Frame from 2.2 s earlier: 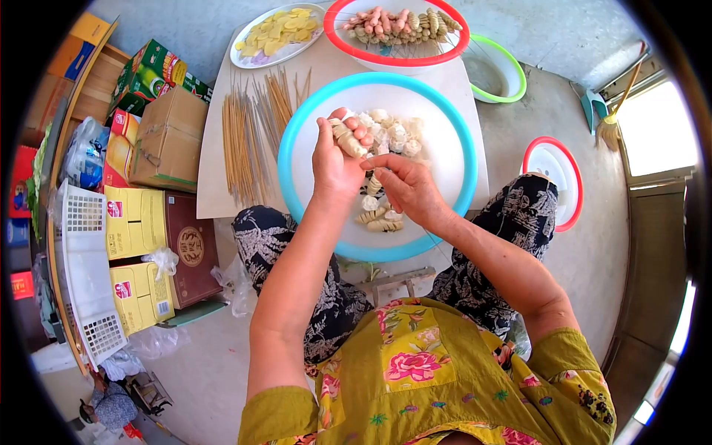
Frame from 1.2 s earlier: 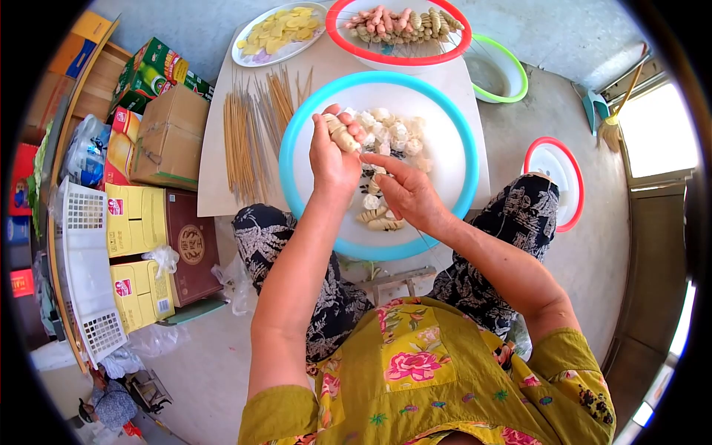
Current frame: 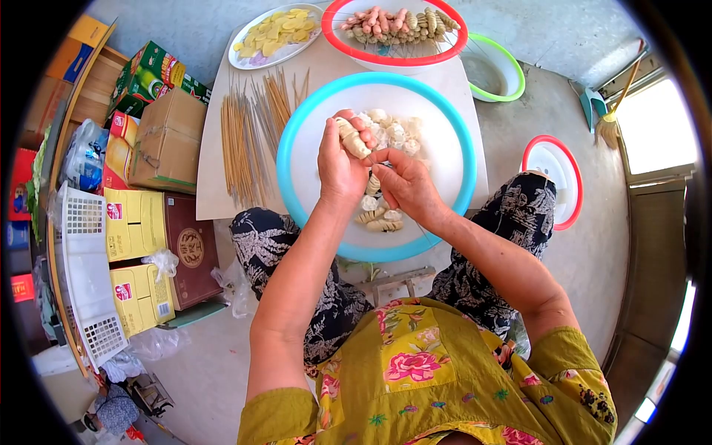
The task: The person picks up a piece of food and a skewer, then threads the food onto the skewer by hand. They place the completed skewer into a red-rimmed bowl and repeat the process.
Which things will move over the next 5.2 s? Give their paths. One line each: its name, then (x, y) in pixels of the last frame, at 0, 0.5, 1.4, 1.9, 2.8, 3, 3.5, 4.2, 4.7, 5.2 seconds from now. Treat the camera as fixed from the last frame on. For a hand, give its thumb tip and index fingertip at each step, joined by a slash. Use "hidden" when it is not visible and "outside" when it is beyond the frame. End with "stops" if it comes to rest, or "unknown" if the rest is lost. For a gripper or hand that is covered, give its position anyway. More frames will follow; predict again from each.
spiral-cut gluten roll: (352, 138) (333, 133) (355, 122) (349, 129) (347, 132) (347, 133) (344, 134) (352, 125) (341, 119) (341, 119)
thin metal skewer: (384, 180) (370, 173) (385, 159) (379, 163) (378, 163) (378, 164) (376, 164) (380, 158) (373, 154) (374, 154)
left hand: (330, 119)/(351, 117) (301, 116)/(325, 101) (362, 128)/(363, 118) (330, 122)/(345, 115) (338, 126)/(356, 123) (339, 127)/(358, 124) (334, 129)/(350, 122) (363, 135)/(368, 130) (358, 137)/(353, 114) (358, 134)/(355, 115)
right hand: (375, 166)/(368, 167) (371, 174)/(368, 180) (386, 157)/(380, 163) (383, 165)/(378, 169) (381, 165)/(378, 167) (382, 167)/(378, 166) (379, 167)/(378, 168) (382, 157)/(379, 159) stops

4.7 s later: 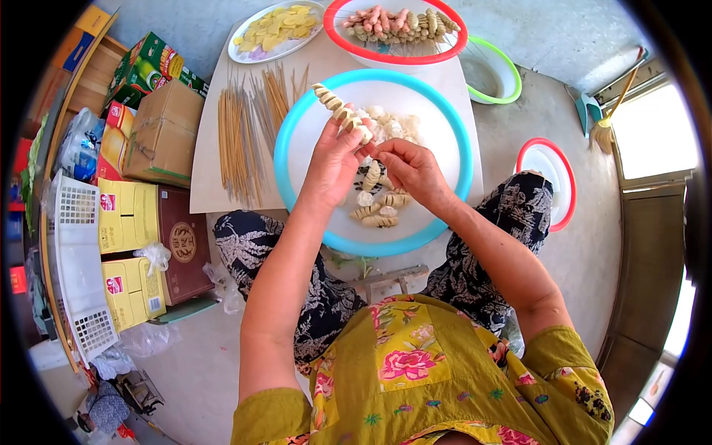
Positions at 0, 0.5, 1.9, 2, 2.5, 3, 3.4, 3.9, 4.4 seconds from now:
spiral-cut gluten roll: (342, 112) (341, 113) (332, 125) (331, 128) (331, 128) (334, 123) (320, 113) stops
thin metal skewer: (373, 148) (373, 149) (367, 157) (367, 158) (366, 158) (367, 157) (360, 151) stops
left hand: (359, 130)/(353, 108) (358, 127)/(356, 109) (304, 113)/(320, 106) (300, 113)/(316, 107) (302, 113)/(320, 107) (341, 123)/(345, 112) (329, 121)/(323, 104) (312, 111)/(323, 103) (302, 114)/(318, 103)
right hand: (383, 155)/(374, 157) (382, 154)/(374, 158) (377, 165)/(370, 167) (376, 167)/(369, 169) (375, 168)/(368, 168) (377, 164)/(373, 164) (380, 168)/(371, 167) (380, 187)/(372, 185) (380, 187)/(373, 182)

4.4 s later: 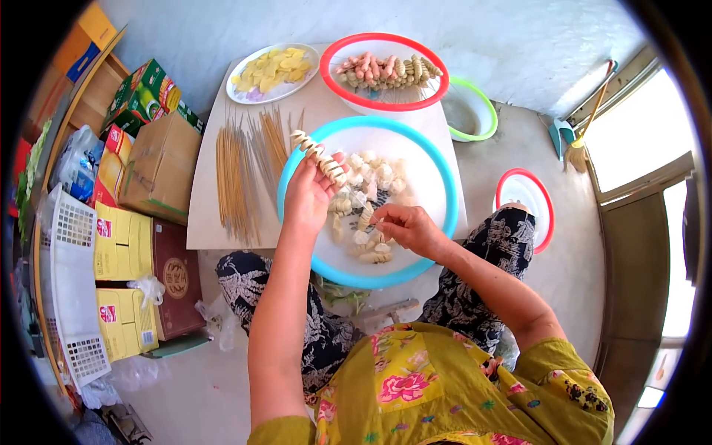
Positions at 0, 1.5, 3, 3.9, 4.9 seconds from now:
spiral-cut gluten roll: (319, 157) (430, 67) stops
thin metal skewer: (352, 195) (429, 80) stops
thin metal skewer: hidden hidden hidden (430, 179) (451, 188)
left hand: (310, 158)/(323, 148) (356, 185)/(357, 178) (271, 217)/(262, 218) (401, 247)/(397, 246) (359, 242)/(362, 234)
right hand: (380, 224)/(374, 221) (424, 94)/(423, 85) (404, 197)/(393, 193) (432, 167)/(418, 166) (466, 151)/(451, 140)

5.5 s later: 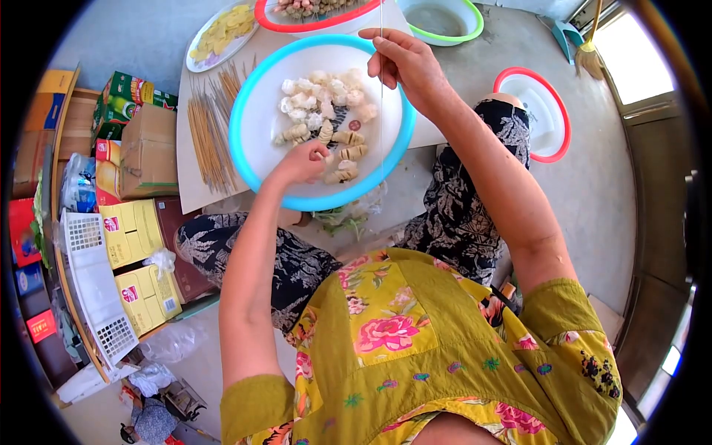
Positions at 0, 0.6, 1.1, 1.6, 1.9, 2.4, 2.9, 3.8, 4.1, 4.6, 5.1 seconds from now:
spiral-cut gluten roll: (319, 157) (241, 98) (244, 93) (248, 91) (248, 91) (250, 94) (254, 95) (274, 94) (277, 94) (259, 102) (262, 101)
thin metal skewer: (382, 72) (311, 135) (301, 138) (302, 135) (304, 135) (308, 140) (306, 141) (316, 142) (321, 141) (309, 143) (306, 138)
left hand: (321, 168)/(327, 158) (228, 87)/(247, 81) (226, 90)/(249, 77) (229, 83)/(253, 73) (229, 84)/(253, 73) (229, 90)/(252, 76) (235, 89)/(257, 78) (255, 88)/(277, 80) (257, 90)/(279, 82) (239, 96)/(256, 86) (244, 95)/(260, 88)
right hand: (378, 41)/(361, 39) (297, 125)/(285, 126) (291, 126)/(279, 130) (292, 125)/(281, 131) (293, 126)/(281, 132) (296, 132)/(285, 137) (296, 131)/(284, 138) (297, 119)/(292, 129) (296, 117)/(293, 126) (303, 132)/(300, 138) (300, 128)/(294, 134)

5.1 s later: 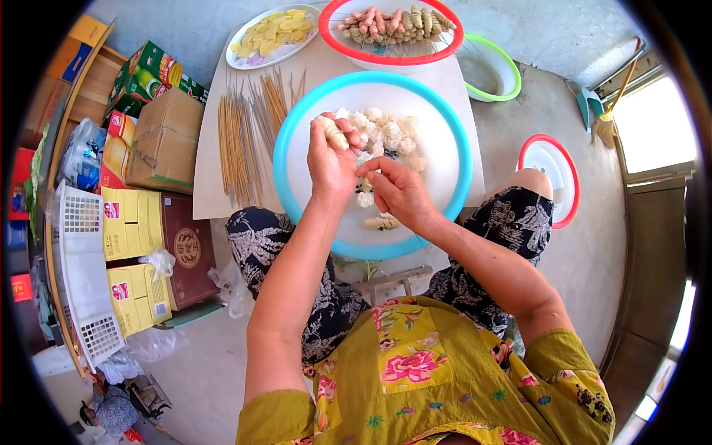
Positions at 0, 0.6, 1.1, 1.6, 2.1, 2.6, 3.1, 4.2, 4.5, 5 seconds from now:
spiral-cut gluten roll: (333, 133) (325, 134) (323, 136) (328, 136) (344, 129) (329, 120) (329, 129) (320, 138) (339, 113) (346, 116)
thin metal skewer: (375, 188) (373, 190) (373, 190) (373, 186) (377, 169) (368, 165) (366, 166) (358, 174) (373, 158) (375, 158)
left hand: (314, 121)/(332, 118) (300, 117)/(320, 116) (296, 120)/(316, 118) (308, 120)/(324, 119) (328, 119)/(343, 111) (342, 124)/(333, 109) (324, 120)/(332, 112) (295, 118)/(308, 110) (346, 129)/(348, 112) (353, 130)/(356, 117)
right hand: (372, 176)/(363, 179) (367, 179)/(358, 181) (367, 181)/(358, 184) (366, 175)/(360, 181) (372, 161)/(366, 168) (380, 167)/(372, 172) (376, 171)/(367, 177) (371, 178)/(360, 184) (382, 160)/(369, 167) (384, 157)/(372, 164)

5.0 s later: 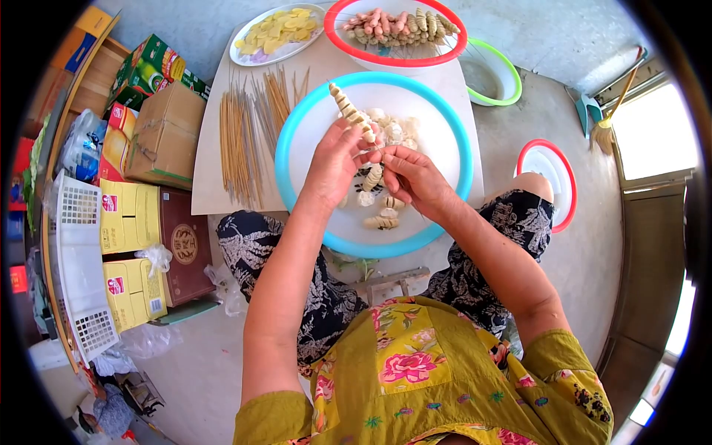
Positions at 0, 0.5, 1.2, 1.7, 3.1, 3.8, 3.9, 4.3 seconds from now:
spiral-cut gluten roll: (352, 113) (347, 119) (343, 122) (333, 121) (328, 115) (314, 113) (317, 112) (358, 90)
thin metal skewer: (379, 156) (376, 157) (374, 160) (370, 160) (367, 154) (353, 153) (356, 152) (391, 139)
left hand: (358, 128)/(361, 115) (341, 123)/(348, 112) (342, 124)/(344, 116) (328, 120)/(329, 105) (341, 126)/(339, 110) (337, 127)/(340, 106) (341, 130)/(345, 106) (338, 129)/(338, 117)
right hand: (388, 155)/(376, 163) (385, 159)/(372, 167) (381, 164)/(371, 165) (382, 170)/(373, 173) (383, 166)/(376, 167) (386, 186)/(383, 181) (389, 187)/(386, 181) (407, 169)/(407, 167)

